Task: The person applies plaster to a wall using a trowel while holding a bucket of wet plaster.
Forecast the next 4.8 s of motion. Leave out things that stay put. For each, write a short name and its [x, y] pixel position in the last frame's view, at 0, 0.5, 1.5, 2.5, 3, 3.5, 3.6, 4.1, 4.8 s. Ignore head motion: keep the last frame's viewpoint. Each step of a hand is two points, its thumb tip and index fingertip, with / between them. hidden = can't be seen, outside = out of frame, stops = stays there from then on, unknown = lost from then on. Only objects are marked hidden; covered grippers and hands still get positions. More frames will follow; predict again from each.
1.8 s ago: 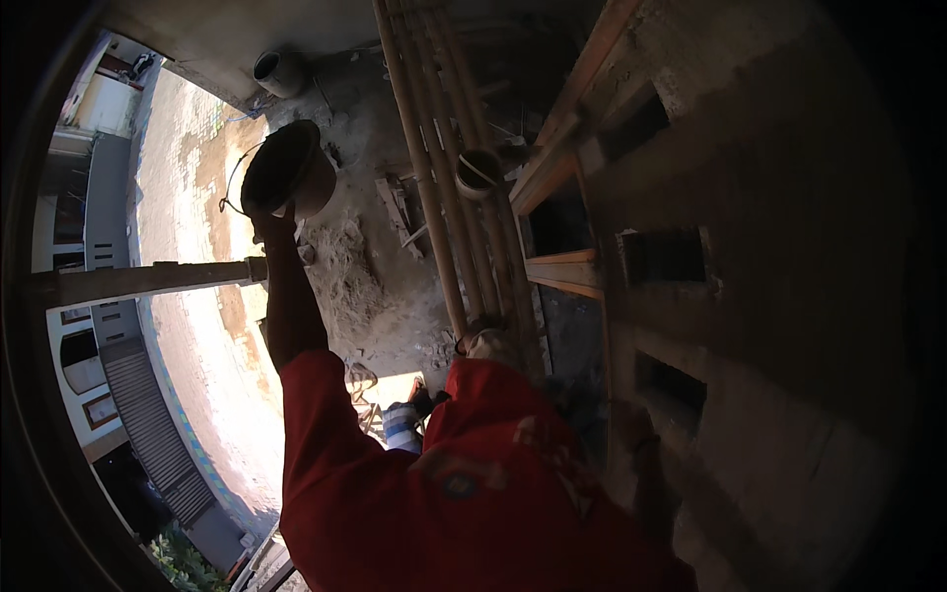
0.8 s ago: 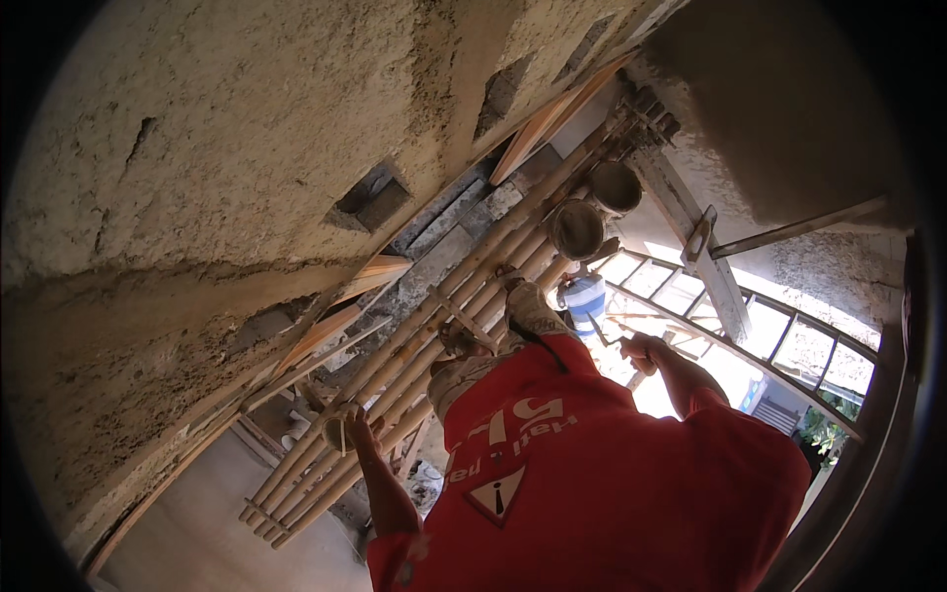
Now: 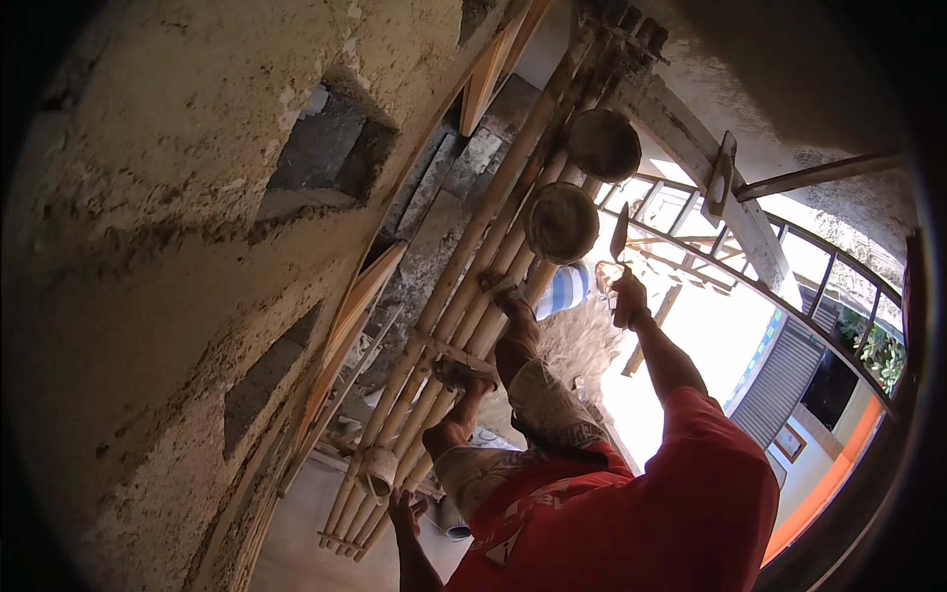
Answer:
dark bucket of wet plaster: [604, 145] [604, 145] [558, 140] [402, 411] [399, 453] [400, 438] [399, 437] [401, 432] [399, 426]
trowel with wooden handle: [620, 244] [653, 180] [629, 78] [355, 375] [373, 462] [366, 468] [359, 465] [351, 458] [388, 410]
left hand: [406, 492]/[394, 487] [418, 511]/[414, 516] [434, 462]/[429, 464] [406, 403]/[403, 401] [410, 441]/[399, 426] [417, 451]/[409, 444] [416, 451]/[408, 448] [416, 442]/[415, 451] [416, 438]/[415, 441]
right hand: [615, 286]/[616, 273] [624, 209]/[632, 202] [607, 105]/[606, 100] [404, 379]/[397, 373] [388, 445]/[385, 444] [379, 453]/[376, 452] [373, 451]/[370, 449] [355, 439]/[343, 439] [384, 402]/[383, 400]

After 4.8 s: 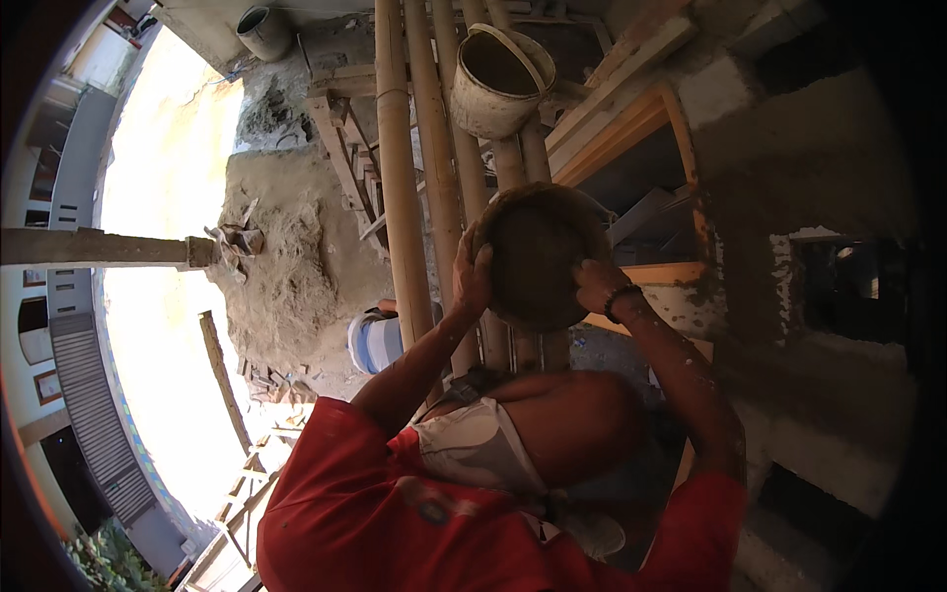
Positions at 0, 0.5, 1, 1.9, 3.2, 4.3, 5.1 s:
trowel with wooden handle: [559, 259] [559, 273] [564, 283] [561, 276] [553, 257] [554, 256] [550, 268]
left hand: [487, 244]/[474, 220] [492, 246]/[480, 223] [492, 246]/[485, 225] [494, 253]/[487, 231] [514, 208]/[520, 193] [467, 248]/[468, 248] [463, 215]/[461, 220]
right hand: [582, 287]/[580, 280] [586, 313]/[583, 296] [594, 299]/[592, 290] [602, 294]/[602, 283] [578, 290]/[580, 283] [579, 293]/[579, 287] [579, 305]/[585, 299]

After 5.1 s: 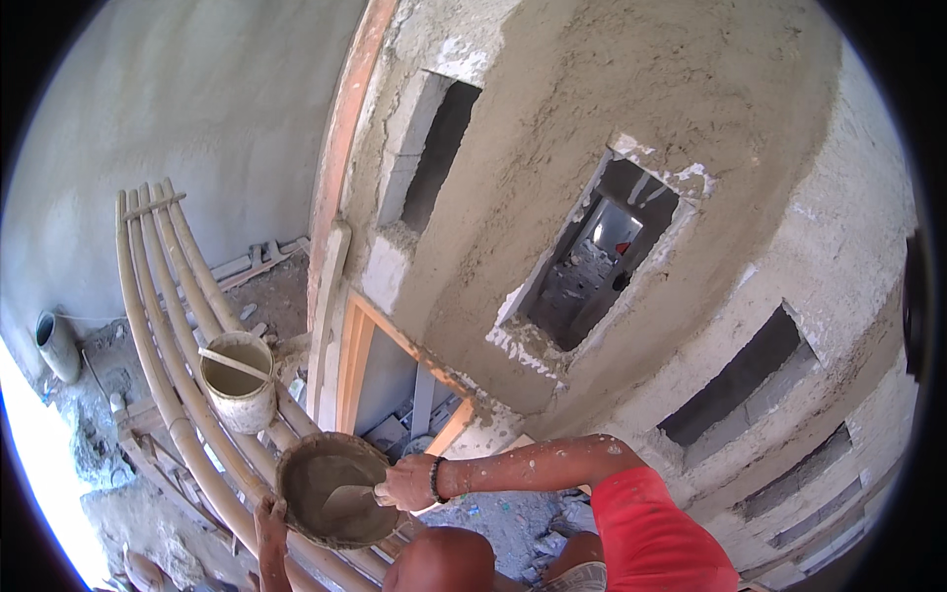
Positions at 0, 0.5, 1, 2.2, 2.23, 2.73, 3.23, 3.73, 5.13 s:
trowel with wooden handle: [358, 499] [344, 449] [358, 501] [342, 491] [347, 493] [359, 487] [351, 482] [338, 470] [338, 457]
left hand: [281, 499]/[282, 505] [284, 503]/[287, 508] [302, 524]/[303, 521] [301, 511]/[299, 510] [301, 512]/[300, 510] [302, 514]/[300, 510] [301, 513]/[299, 508] [308, 520]/[303, 512] [278, 470]/[280, 465]
right hand: [397, 505]/[399, 498] [369, 453]/[375, 451] [399, 502]/[396, 495] [367, 495]/[366, 488] [375, 498]/[372, 490] [380, 484]/[380, 477] [379, 488]/[377, 483] [347, 454]/[350, 453] [355, 459]/[355, 455]

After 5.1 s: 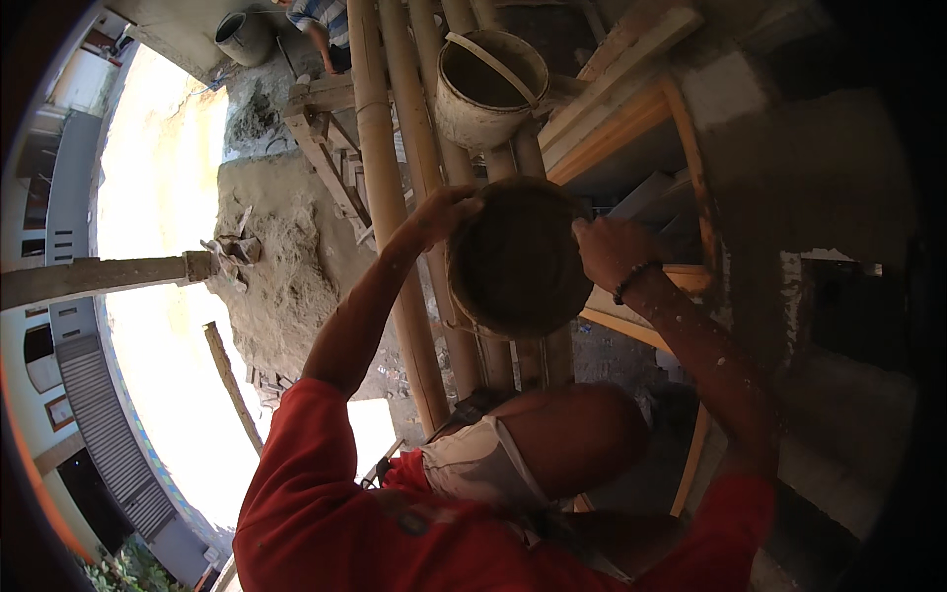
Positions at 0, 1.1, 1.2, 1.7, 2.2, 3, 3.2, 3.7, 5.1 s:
trowel with wooden handle: [562, 234] [549, 234] [542, 251] [521, 293] [547, 244] [526, 233] [531, 240] [546, 284] [528, 268]
right hand: [580, 250]/[581, 245] [573, 234]/[578, 231] [572, 254]/[575, 245] [533, 302]/[544, 307] [563, 258]/[566, 255] [554, 239]/[557, 234] [555, 247]/[560, 241] [547, 296]/[555, 301] [552, 286]/[555, 276]

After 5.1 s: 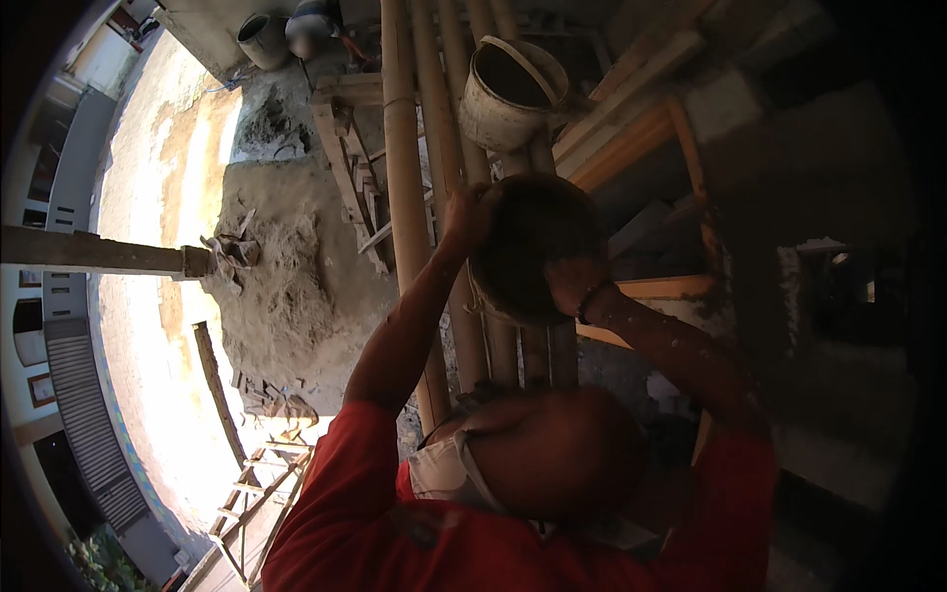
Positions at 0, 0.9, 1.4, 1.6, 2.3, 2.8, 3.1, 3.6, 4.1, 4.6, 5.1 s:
trowel with wooden handle: [543, 263] [557, 239] [562, 266] [560, 270] [562, 239] [543, 269] [584, 264] [553, 287] [556, 239] [549, 279] [558, 240]
right hand: [565, 282]/[568, 273] [579, 258]/[580, 248] [582, 276]/[581, 269] [592, 289]/[588, 283] [578, 246]/[579, 242] [556, 287]/[559, 291] [598, 272]/[601, 267] [575, 306]/[575, 301] [573, 247]/[577, 246] [573, 289]/[579, 289] [581, 255]/[585, 251]

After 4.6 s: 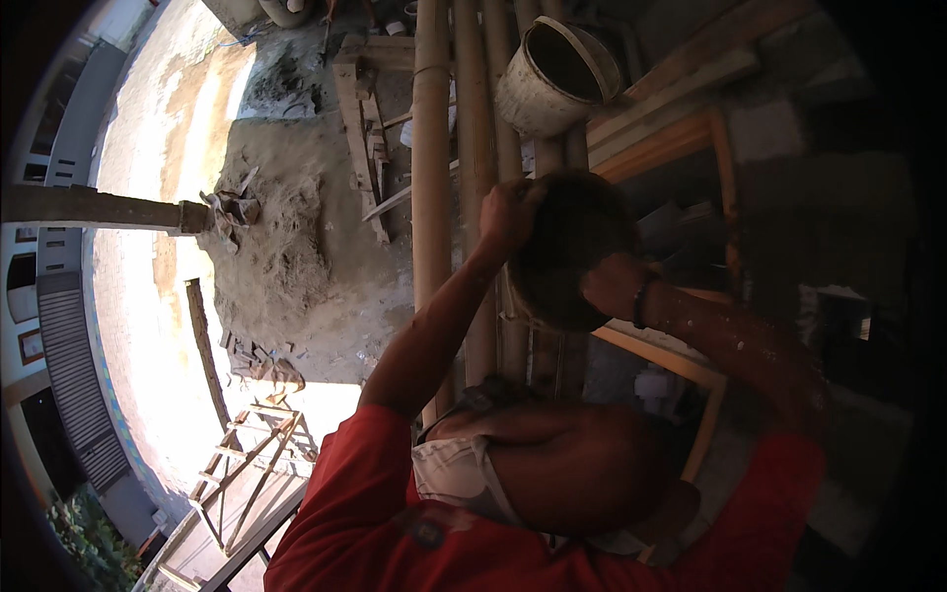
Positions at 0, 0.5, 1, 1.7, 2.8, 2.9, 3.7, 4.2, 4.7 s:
dark bucket of wet plaster: [573, 250] [573, 247] [568, 248] [564, 245] [577, 275] [574, 277] [570, 277] [572, 286] [571, 288]
trowel with wooden handle: [577, 275] [588, 235] [580, 277] [606, 228] [563, 303] [573, 304] [588, 267] [578, 269] [591, 309]
left hand: [542, 189]/[529, 184] [542, 184]/[531, 181] [530, 186]/[522, 183] [525, 184]/[518, 180] [520, 286]/[510, 289] [512, 287]/[505, 286] [520, 285]/[516, 271] [527, 309]/[521, 304] [523, 314]/[523, 304]
right hand: [602, 290]/[606, 290] [610, 254]/[614, 251] [602, 290]/[600, 289] [619, 266]/[618, 262] [591, 337]/[587, 330] [608, 332]/[606, 324] [621, 301]/[624, 296] [591, 319]/[600, 313] [606, 334]/[606, 332]

